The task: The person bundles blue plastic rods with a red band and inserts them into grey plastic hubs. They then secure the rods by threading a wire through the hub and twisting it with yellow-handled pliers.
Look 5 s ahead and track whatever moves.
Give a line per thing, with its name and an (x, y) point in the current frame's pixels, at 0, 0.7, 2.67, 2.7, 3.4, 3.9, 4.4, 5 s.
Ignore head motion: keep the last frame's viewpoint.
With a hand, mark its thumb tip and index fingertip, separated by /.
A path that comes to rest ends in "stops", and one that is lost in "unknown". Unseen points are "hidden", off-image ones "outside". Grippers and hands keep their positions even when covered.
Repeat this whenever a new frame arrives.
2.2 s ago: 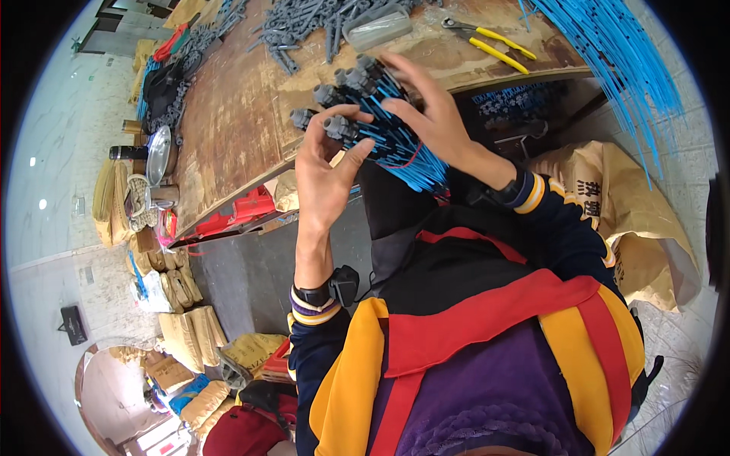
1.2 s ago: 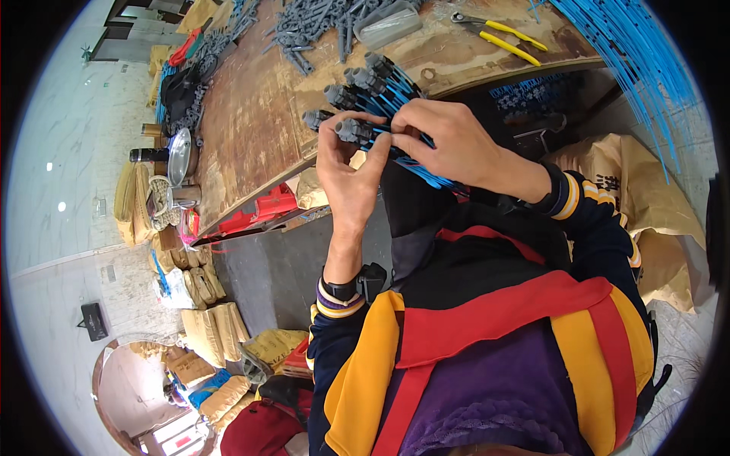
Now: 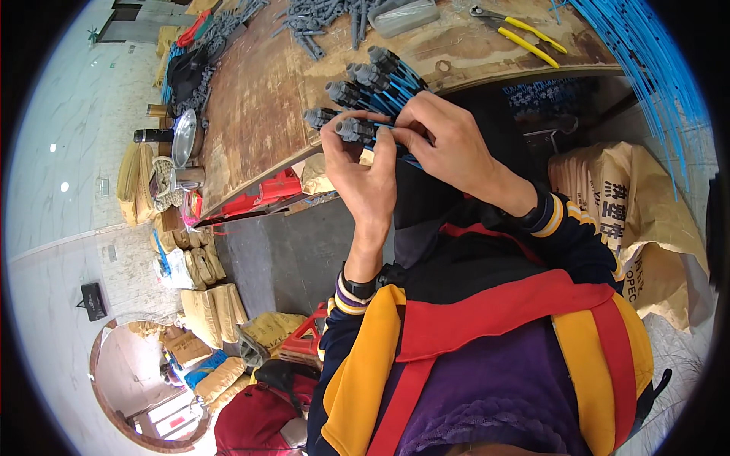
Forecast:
banded bundle of blue rods with grey hubs: (390, 114) (389, 118) (386, 112) (386, 112) (391, 109) (384, 115) (379, 120) (378, 133)
left hand: (385, 130)/(363, 114) (381, 138)/(361, 115) (382, 136)/(366, 115) (381, 135)/(366, 115) (386, 139)/(365, 115) (382, 140)/(356, 120) (377, 143)/(347, 124) (374, 165)/(349, 148)
right hand: (399, 132)/(408, 125) (393, 142)/(405, 130) (388, 134)/(410, 130) (389, 132)/(409, 128) (400, 139)/(399, 123) (401, 138)/(396, 131) (394, 141)/(397, 133) (387, 158)/(397, 148)

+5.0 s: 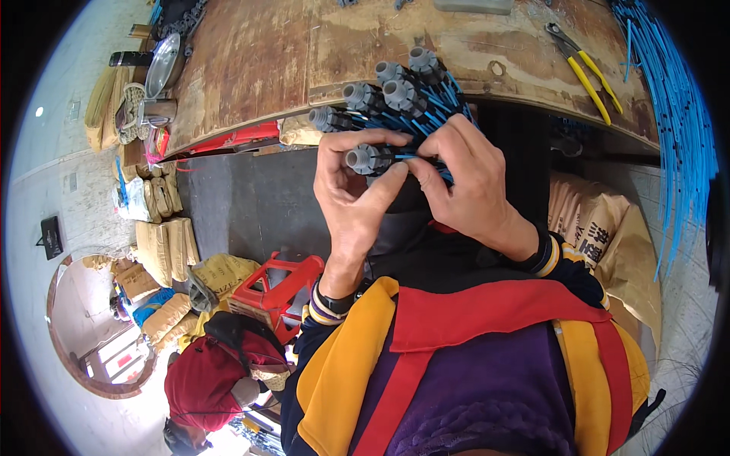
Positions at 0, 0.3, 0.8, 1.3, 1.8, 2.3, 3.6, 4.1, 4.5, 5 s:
banded bundle of blue rods with grey hubs: (413, 125) (412, 123) (409, 130) (412, 137) (412, 107) (423, 120) (443, 131) (438, 118) (450, 152) (424, 177)
left hand: (395, 162)/(373, 134) (399, 164)/(382, 133) (380, 170)/(353, 133) (370, 191)/(347, 146) (393, 141)/(369, 104) (403, 136)/(377, 87) (418, 143)/(401, 83) (335, 101)/(326, 65) (328, 113)/(346, 73) (365, 150)/(391, 109)
right hand: (413, 158)/(431, 153) (411, 154)/(429, 148) (395, 171)/(406, 167) (389, 186)/(394, 185) (410, 136)/(421, 132) (419, 129)/(426, 119) (435, 148)/(450, 136) (428, 142)/(452, 123) (468, 117)/(473, 99) (416, 124)/(404, 121)

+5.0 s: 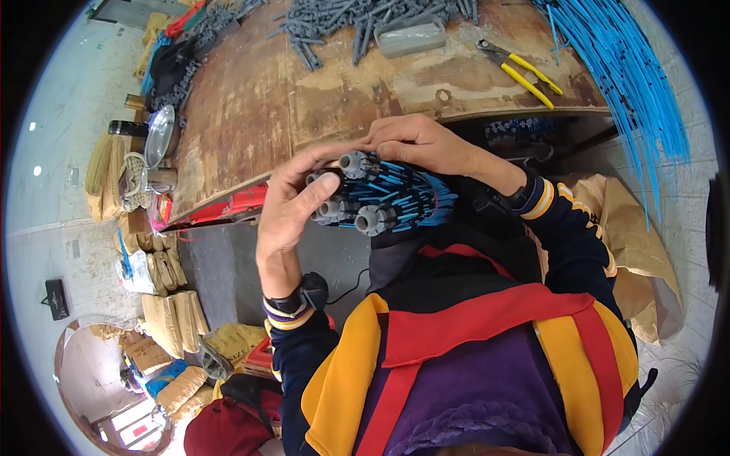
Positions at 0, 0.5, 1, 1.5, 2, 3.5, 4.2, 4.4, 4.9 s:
banded bundle of blue rods with grey hubs: (394, 196) (418, 188) (411, 197) (411, 202) (406, 205) (403, 201) (404, 192) (401, 204) (412, 201)
yellow-handled pliers: (517, 67) (516, 67) (492, 142) (470, 188) (462, 188) (464, 175) (461, 165) (467, 183) (477, 180)
left hand: (340, 177)/(356, 146) (380, 204)/(399, 164) (381, 198)/(393, 158) (386, 196)/(386, 161) (377, 199)/(383, 164) (364, 195)/(371, 160) (375, 186)/(381, 151) (375, 191)/(383, 157) (388, 192)/(396, 154)
right hand: (380, 156)/(371, 157) (518, 74)/(528, 55) (498, 156)/(487, 159) (490, 201)/(483, 191) (482, 199)/(464, 189) (464, 189)/(446, 168) (479, 176)/(452, 151) (488, 213)/(460, 174) (477, 195)/(492, 184)

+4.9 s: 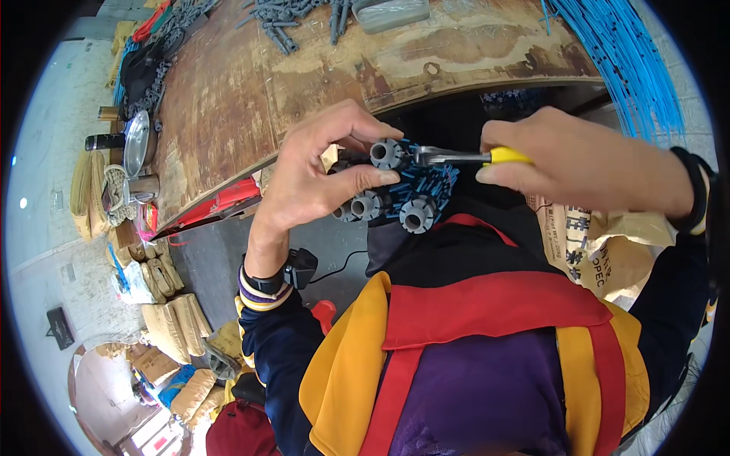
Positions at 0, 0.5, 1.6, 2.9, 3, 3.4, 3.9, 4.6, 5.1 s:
banded bundle of blue rods with grey hubs: (413, 185) (400, 196) (409, 187) (371, 176) (364, 174) (386, 166) (403, 146) (397, 124) (481, 169)
yellow-handled pliers: (481, 157) (461, 210) (464, 168) (528, 39) stops
left hand: (386, 177)/(391, 135) (372, 199)/(386, 157) (382, 182)/(393, 141) (412, 201)/(388, 172) (396, 196)/(375, 169) (395, 212)/(387, 163) (403, 187)/(405, 130) (424, 165)/(408, 117) (465, 176)/(460, 136)
right hand: (484, 175)/(496, 160) (461, 179)/(465, 243) (474, 203)/(483, 172) (440, 223)/(409, 181) (430, 230)/(396, 191) (448, 223)/(425, 189) (415, 184)/(415, 98) (404, 157)/(422, 80) (527, 172)/(497, 165)

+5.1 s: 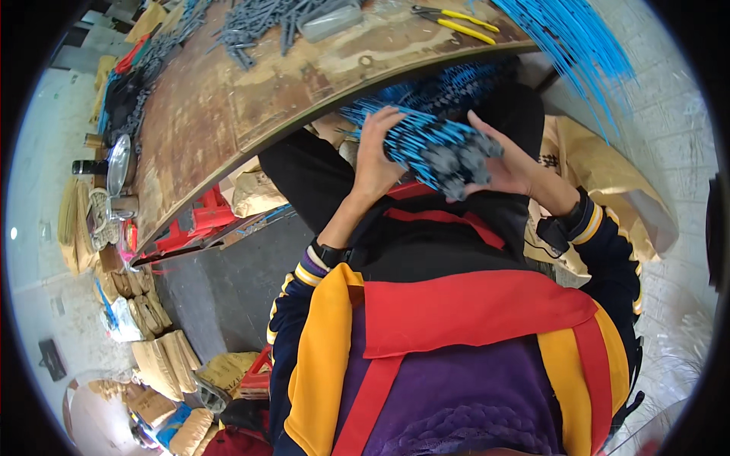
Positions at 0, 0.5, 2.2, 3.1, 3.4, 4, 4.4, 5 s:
handful of blue rods with black tips: hidden hidden outside (325, 53) (326, 50) (356, 38) (324, 61) (335, 39)
left hand: (414, 157)/(400, 117) (394, 177)/(391, 145) (417, 148)/(426, 137) (297, 46)/(296, 43) (298, 33)/(299, 28) (308, 23)/(306, 14) (277, 51)/(275, 36) (305, 22)/(302, 16)
right hand: (465, 130)/(438, 135) (461, 143)/(448, 150) outside outside outside (366, 7)/(372, 6) outside (378, 5)/(378, 11)

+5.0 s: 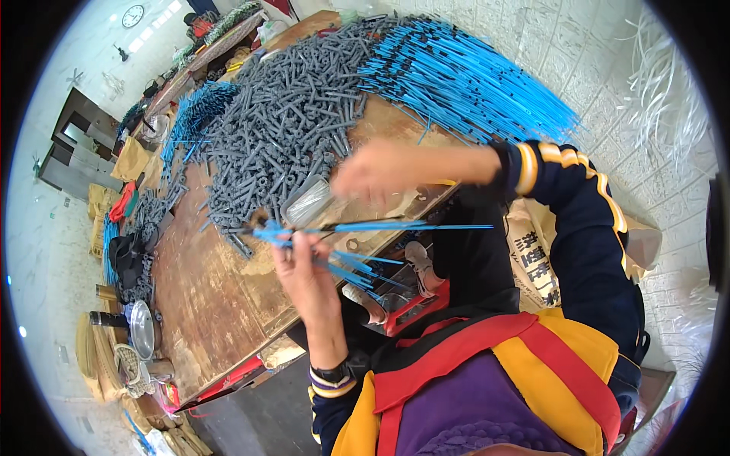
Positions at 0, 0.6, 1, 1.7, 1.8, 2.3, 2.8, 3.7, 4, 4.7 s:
handful of blue rods with black tips: (325, 249) (313, 263) (317, 254) (325, 244) (326, 249) (326, 283) (329, 248) (289, 270) (318, 291) (325, 295)
left hand: (295, 238)/(289, 229) (289, 239)/(284, 228) (285, 241)/(272, 228) (276, 210)/(278, 200) (281, 222)/(281, 209) (306, 277)/(302, 257) (298, 231)/(289, 224) (252, 223)/(252, 205) (312, 278)/(298, 258) (348, 295)/(347, 273)
right hand: (349, 194)/(349, 194) (366, 62)/(371, 57) (353, 157)/(349, 156) (311, 186)/(310, 176) (316, 211)/(312, 202) (412, 63)/(410, 60) (351, 207)/(353, 209) (322, 156)/(321, 143) (350, 266)/(341, 254) (308, 193)/(308, 190)

